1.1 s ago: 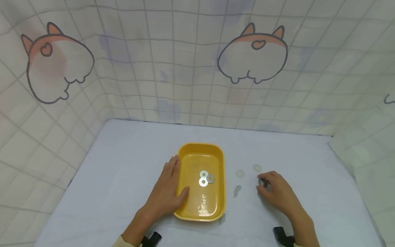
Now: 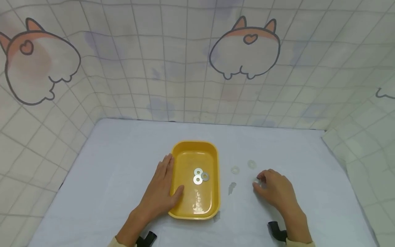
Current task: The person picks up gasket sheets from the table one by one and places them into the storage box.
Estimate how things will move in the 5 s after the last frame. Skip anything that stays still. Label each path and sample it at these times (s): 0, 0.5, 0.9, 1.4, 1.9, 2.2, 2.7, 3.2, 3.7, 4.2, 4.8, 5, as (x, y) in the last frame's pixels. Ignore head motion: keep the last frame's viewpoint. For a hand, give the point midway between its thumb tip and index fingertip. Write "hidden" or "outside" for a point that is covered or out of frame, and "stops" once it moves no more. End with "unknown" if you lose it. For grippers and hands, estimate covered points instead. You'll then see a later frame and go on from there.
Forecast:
silver metal washer: (257, 181) (255, 180) (256, 182) (256, 181) (256, 181) (256, 182) (257, 181) (257, 181) (255, 180) (252, 178) (250, 175) (249, 172)
right hand: (254, 181) (253, 180) (254, 181) (254, 181) (254, 180) (254, 181) (254, 180) (253, 179) (252, 179) (249, 176) (247, 173) (246, 171)

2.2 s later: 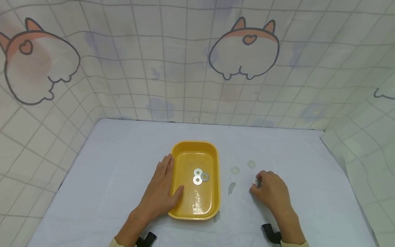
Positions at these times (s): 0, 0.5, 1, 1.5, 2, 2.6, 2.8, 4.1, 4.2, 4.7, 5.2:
silver metal washer: (256, 182) (256, 182) (257, 182) (255, 181) (251, 178) (250, 175) (248, 172) (236, 163) (235, 162) (227, 158) (223, 156)
right hand: (254, 181) (254, 180) (253, 180) (251, 179) (249, 176) (247, 173) (246, 171) (233, 163) (232, 162) (224, 157) (219, 155)

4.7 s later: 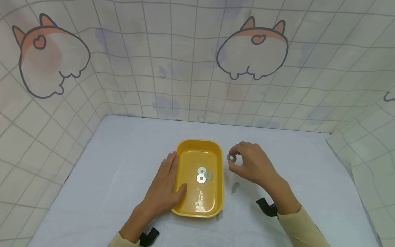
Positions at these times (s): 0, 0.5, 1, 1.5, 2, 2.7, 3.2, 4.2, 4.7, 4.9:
silver metal washer: (231, 158) (228, 155) (221, 153) (216, 153) (211, 154) (209, 162) stops
right hand: (229, 157) (224, 155) (218, 153) (213, 153) (211, 154) (216, 152) (231, 156) (254, 166) (262, 171) (264, 173)

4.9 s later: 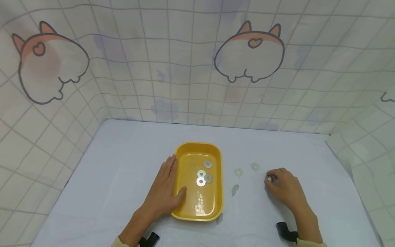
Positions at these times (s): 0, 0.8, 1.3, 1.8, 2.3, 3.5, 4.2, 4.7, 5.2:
silver metal washer: (268, 178) (269, 179) (269, 179) (268, 179) (268, 179) (268, 179) (265, 178) (261, 177) (254, 178)
right hand: (264, 176) (265, 177) (266, 178) (267, 178) (266, 179) (266, 178) (263, 177) (257, 175) (252, 175)

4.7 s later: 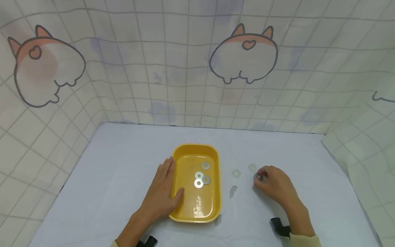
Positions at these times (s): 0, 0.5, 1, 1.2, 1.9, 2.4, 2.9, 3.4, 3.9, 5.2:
silver metal washer: (259, 177) (252, 178) (248, 174) (246, 172) (239, 169) (230, 169) (221, 167) (215, 169) (210, 172) (206, 168)
right hand: (255, 176) (249, 176) (245, 173) (243, 172) (236, 170) (228, 169) (218, 168) (213, 169) stops

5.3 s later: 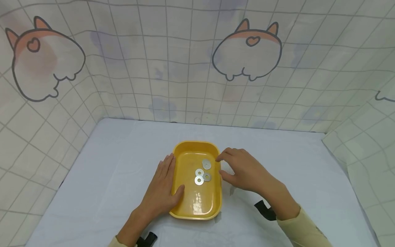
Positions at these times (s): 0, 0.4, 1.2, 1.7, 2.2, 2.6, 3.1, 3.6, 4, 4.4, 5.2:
right hand: (217, 166) (231, 163) (246, 163) (249, 163) (249, 164) (250, 164) (251, 166) (252, 167) (253, 170) (251, 168) (250, 166)

